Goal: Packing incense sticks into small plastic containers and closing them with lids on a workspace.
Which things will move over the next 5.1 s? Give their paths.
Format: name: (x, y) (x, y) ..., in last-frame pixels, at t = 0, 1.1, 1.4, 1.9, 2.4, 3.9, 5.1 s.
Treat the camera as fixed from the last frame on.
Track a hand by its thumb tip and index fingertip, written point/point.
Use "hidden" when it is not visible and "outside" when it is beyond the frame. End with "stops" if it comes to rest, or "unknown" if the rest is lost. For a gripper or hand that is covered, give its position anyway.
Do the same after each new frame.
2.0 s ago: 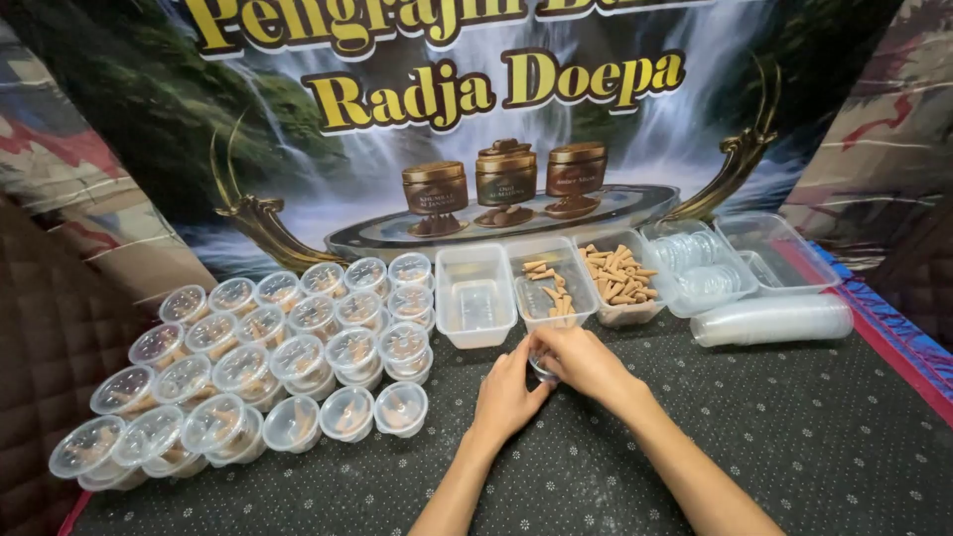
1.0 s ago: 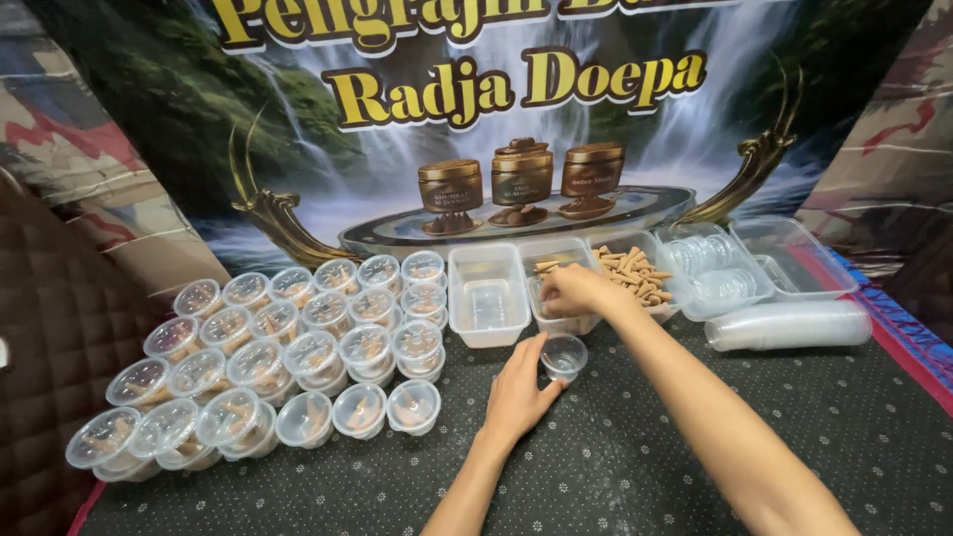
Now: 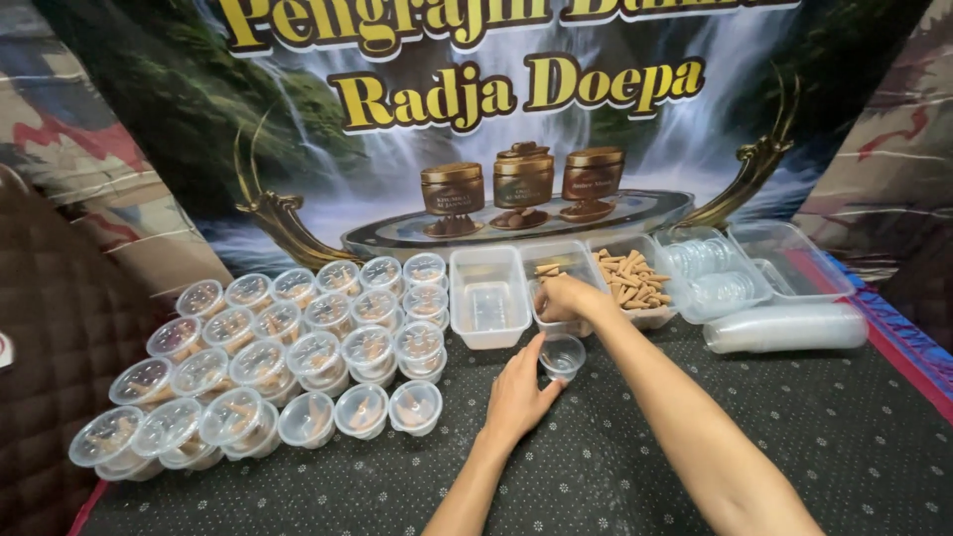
right hand: (546, 328)/(538, 323) (566, 353)/(567, 351) (561, 354)/(562, 353) (564, 356)/(558, 353) (562, 291)/(562, 286) (569, 358)/(566, 357) (554, 264)/(552, 263)

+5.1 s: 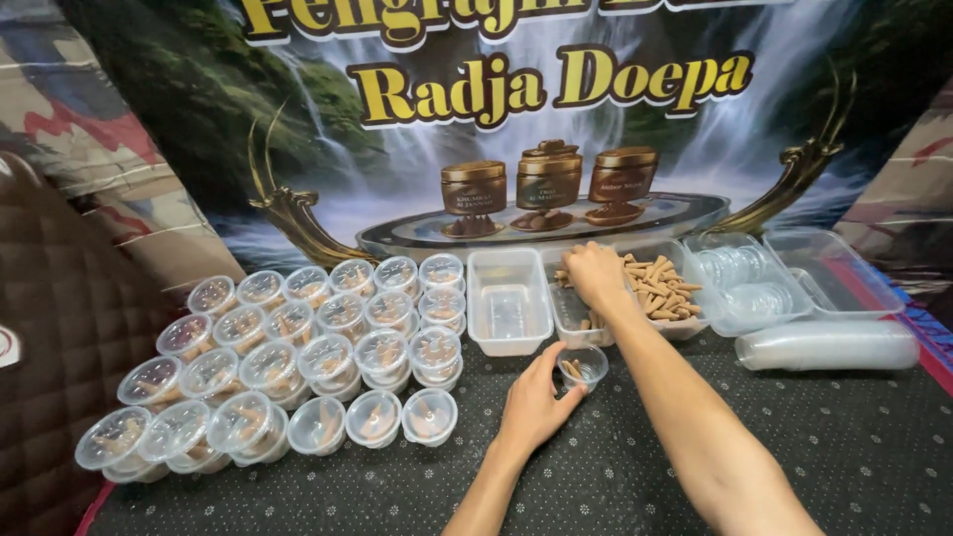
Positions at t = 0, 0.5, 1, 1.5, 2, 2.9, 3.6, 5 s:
small clear plastic cup: (582, 366) (585, 370) (582, 374) (583, 373) (634, 375) (737, 365) (738, 365) (566, 365)
brown incense cone: hidden (597, 325) (593, 371) (589, 372) hidden hidden hidden hidden
left hand: (583, 388)/(565, 343) (588, 393)/(568, 344) (588, 394)/(567, 347) (590, 395)/(571, 346) (640, 396)/(621, 348) (737, 386)/(717, 339) (738, 386)/(718, 341) (571, 385)/(570, 375)
right hand: (576, 268)/(575, 267) (608, 325)/(600, 323) (601, 369)/(601, 367) (601, 370)/(601, 368) (652, 374)/(651, 377) (746, 301)/(748, 304) (752, 298)/(764, 292) (590, 373)/(586, 363)

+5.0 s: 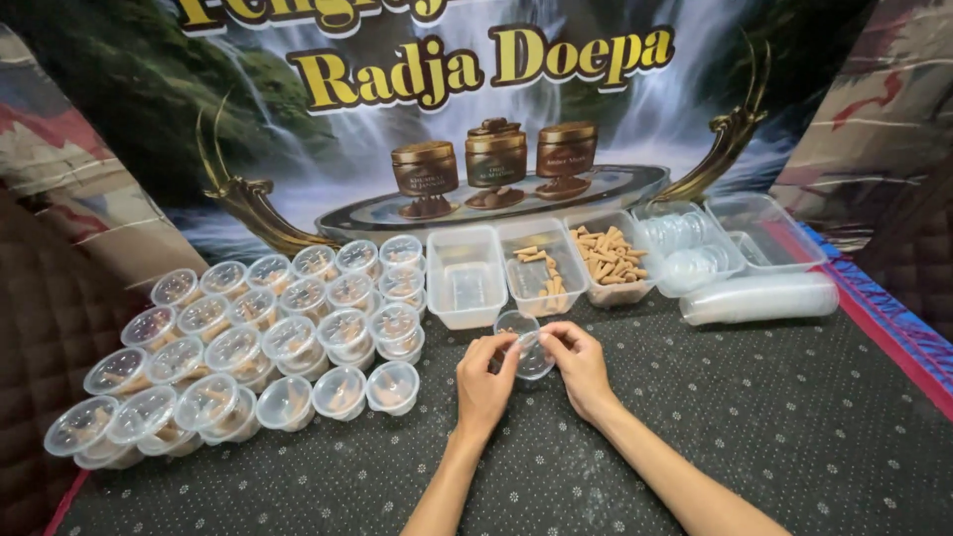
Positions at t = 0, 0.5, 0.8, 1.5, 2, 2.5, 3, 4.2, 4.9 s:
right hand: (540, 336)/(536, 327) (531, 346)/(526, 335) (534, 339)/(535, 331) (530, 342)/(527, 331) stops

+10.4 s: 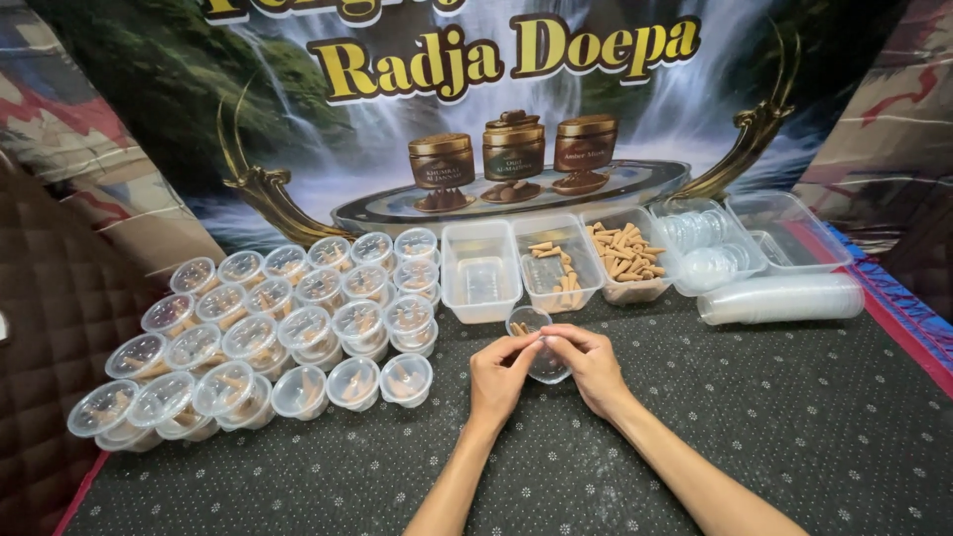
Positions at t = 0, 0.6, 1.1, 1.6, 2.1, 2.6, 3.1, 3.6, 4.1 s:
small clear plastic cup: (527, 325) (535, 335) (522, 345) (532, 335) (528, 339) (529, 340) (535, 348) (533, 343) (538, 350)
round clear plastic lid: (548, 362) (568, 317) (532, 334) (533, 326) (528, 331) (529, 332) (535, 342) (535, 337) (538, 345)
left hand: (541, 344)/(541, 334) (544, 357)/(527, 342) (539, 354)/(515, 326) (544, 349)/(520, 310) (531, 342)/(512, 314) (524, 339)/(508, 312) (529, 338)/(527, 316) (521, 328)/(519, 320) (543, 349)/(532, 318)
right hand: (546, 339)/(541, 328) (576, 315)/(567, 297) (535, 350)/(523, 322) (550, 330)/(557, 322) (536, 346)/(543, 313) (540, 343)/(539, 315) (532, 361)/(534, 314) (540, 346)/(539, 318) (531, 368)/(536, 317)

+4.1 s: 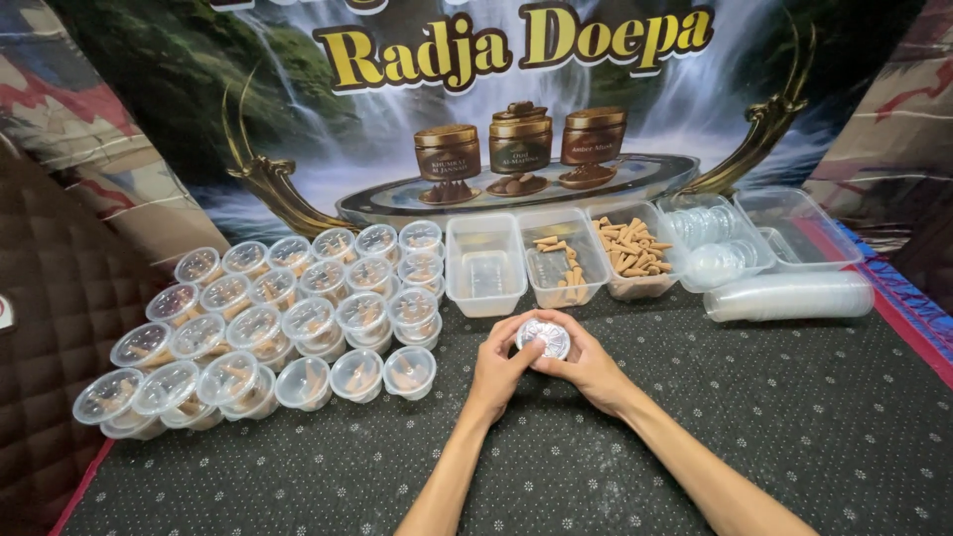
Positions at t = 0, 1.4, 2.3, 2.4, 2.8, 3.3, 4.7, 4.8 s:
small clear plastic cup: (542, 344) (539, 346) (539, 346) (541, 347) (539, 344) (542, 347) (302, 379) (291, 378)
round clear plastic lid: (542, 339) (540, 342) (540, 342) (543, 343) (540, 339) (543, 343) (301, 368) (290, 369)
left hand: (546, 343)/(536, 313) (527, 327)/(531, 316) (522, 325)/(525, 318) (524, 325)/(529, 320) (524, 322)/(520, 314) (527, 323)/(534, 316) (291, 396)/(287, 375) (279, 399)/(276, 379)
right hand: (534, 362)/(540, 311) (535, 358)/(538, 323) (530, 364)/(535, 321) (529, 367)/(534, 322) (534, 347)/(537, 318) (530, 364)/(536, 319) (311, 401)/(312, 356) (303, 400)/(301, 356)

